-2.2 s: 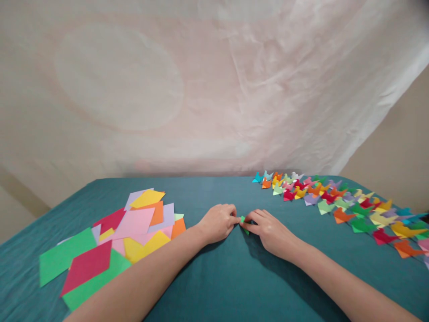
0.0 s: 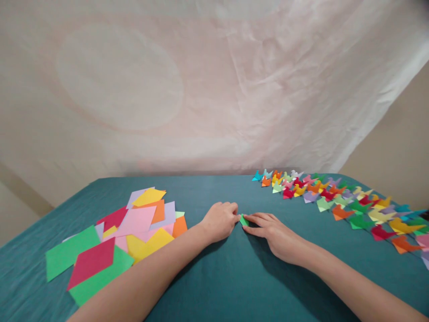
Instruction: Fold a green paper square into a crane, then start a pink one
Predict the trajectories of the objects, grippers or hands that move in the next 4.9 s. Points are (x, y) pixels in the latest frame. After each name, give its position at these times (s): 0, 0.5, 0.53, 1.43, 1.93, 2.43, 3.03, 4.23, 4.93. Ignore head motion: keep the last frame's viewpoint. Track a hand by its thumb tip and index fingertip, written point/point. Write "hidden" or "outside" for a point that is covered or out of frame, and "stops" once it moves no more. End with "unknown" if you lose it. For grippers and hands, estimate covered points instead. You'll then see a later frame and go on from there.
right hand: (265, 235)/(241, 230) (267, 235)/(243, 233) (266, 235)/(243, 232) (264, 235)/(247, 237) (272, 229)/(249, 218) (257, 230)/(243, 224) (257, 230)/(242, 224) (258, 231)/(242, 224) (265, 232)/(245, 225)

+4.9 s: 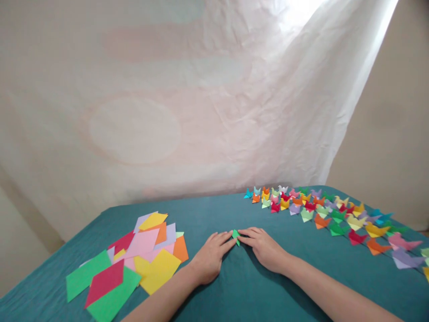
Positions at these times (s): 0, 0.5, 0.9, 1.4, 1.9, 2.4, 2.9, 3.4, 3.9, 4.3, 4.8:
left hand: (221, 257)/(239, 242) (225, 250)/(238, 239) (227, 250)/(237, 238) (239, 258)/(239, 240) (239, 263)/(241, 249) (239, 267)/(241, 249) (239, 269)/(240, 249) (238, 260)/(239, 246) (237, 257)/(239, 244) (236, 254)/(238, 241) (232, 251)/(239, 242)

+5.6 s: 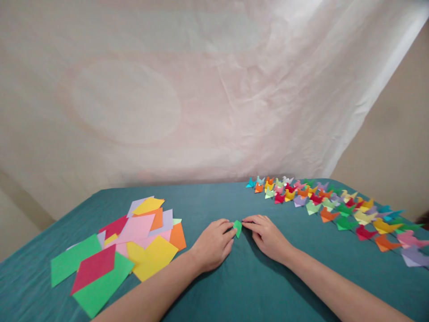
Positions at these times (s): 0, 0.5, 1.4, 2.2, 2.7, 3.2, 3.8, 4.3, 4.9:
right hand: (255, 231)/(240, 227) (251, 233)/(235, 224) (249, 236)/(233, 228) (252, 239)/(235, 236) (257, 242)/(235, 240) (255, 232)/(240, 233) (254, 232)/(239, 232) (256, 233)/(239, 229) (256, 233)/(238, 227)

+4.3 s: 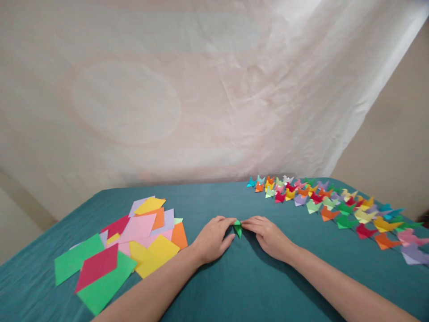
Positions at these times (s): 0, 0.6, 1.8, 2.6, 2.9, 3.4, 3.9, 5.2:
left hand: (234, 237)/(239, 224) (236, 237)/(241, 229) (239, 243)/(242, 228) (239, 241)/(244, 231) (238, 242)/(244, 231) (238, 242)/(243, 233) (238, 242)/(244, 233) (235, 238)/(236, 226)
right hand: (257, 232)/(240, 228) (257, 232)/(239, 226) (253, 230)/(237, 223) (249, 231)/(239, 227) (249, 232)/(236, 225) (249, 230)/(238, 227) (242, 221)/(237, 219) (255, 233)/(236, 225)

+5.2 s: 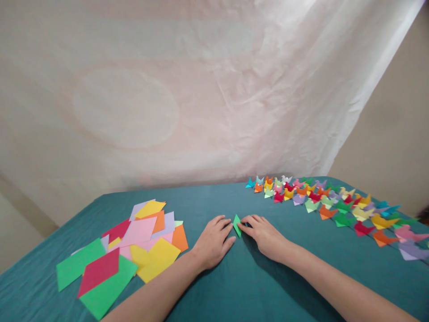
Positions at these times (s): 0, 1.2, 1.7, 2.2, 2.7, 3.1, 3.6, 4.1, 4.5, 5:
left hand: (235, 239)/(236, 227) (239, 243)/(241, 224) (239, 245)/(243, 226) (239, 244)/(243, 226) (240, 245)/(243, 232) (240, 247)/(244, 236) (240, 248)/(243, 234) (240, 247)/(243, 234) (232, 235)/(236, 225) (235, 240)/(238, 224)
right hand: (254, 234)/(236, 226) (250, 233)/(238, 228) (252, 234)/(239, 229) (256, 231)/(240, 224) (250, 231)/(239, 229) (247, 231)/(238, 226) (241, 219)/(236, 216) (256, 232)/(239, 227) stops

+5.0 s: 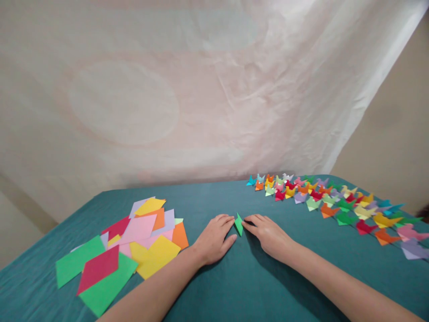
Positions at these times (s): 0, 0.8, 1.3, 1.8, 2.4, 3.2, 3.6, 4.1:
left hand: (237, 238)/(239, 222) (240, 244)/(244, 224) (239, 242)/(244, 227) (234, 237)/(241, 233) (234, 236)/(241, 232) (235, 237)/(242, 229) stops
right hand: (257, 230)/(241, 225) (258, 231)/(241, 226) (256, 232)/(240, 225) (257, 232)/(240, 225) (256, 231)/(239, 224) (256, 231)/(239, 223) (260, 231)/(240, 222) (264, 236)/(241, 224)

